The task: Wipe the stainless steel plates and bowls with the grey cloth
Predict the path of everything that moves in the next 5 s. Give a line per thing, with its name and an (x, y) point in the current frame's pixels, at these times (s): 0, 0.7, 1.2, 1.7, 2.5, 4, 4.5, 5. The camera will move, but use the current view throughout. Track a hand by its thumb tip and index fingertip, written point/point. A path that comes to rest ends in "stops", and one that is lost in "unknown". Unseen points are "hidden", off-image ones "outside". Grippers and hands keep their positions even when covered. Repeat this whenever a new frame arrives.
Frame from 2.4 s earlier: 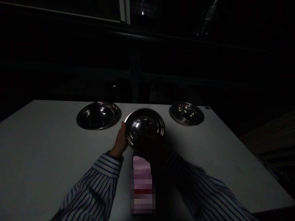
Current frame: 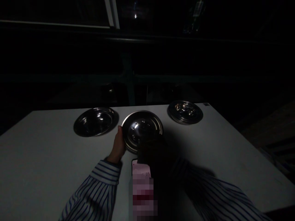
grey cloth: (143, 151) (144, 149) (143, 147) (138, 147) (145, 147) (139, 145) (141, 149) hidden
right hand: (140, 154)/(138, 147) (142, 153)/(138, 144) (142, 152)/(136, 145) (137, 148)/(132, 142) (143, 150)/(138, 144) (136, 154)/(135, 146) (139, 156)/(140, 150) (144, 157)/(140, 150)

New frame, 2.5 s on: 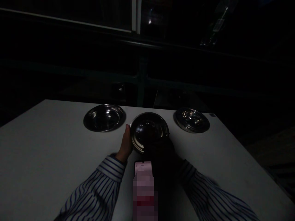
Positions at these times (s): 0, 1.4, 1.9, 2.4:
grey cloth: (148, 149) (142, 146) (144, 150) hidden
right hand: (147, 152)/(142, 145) (139, 155)/(138, 146) (141, 157)/(143, 151) (147, 159)/(144, 152)

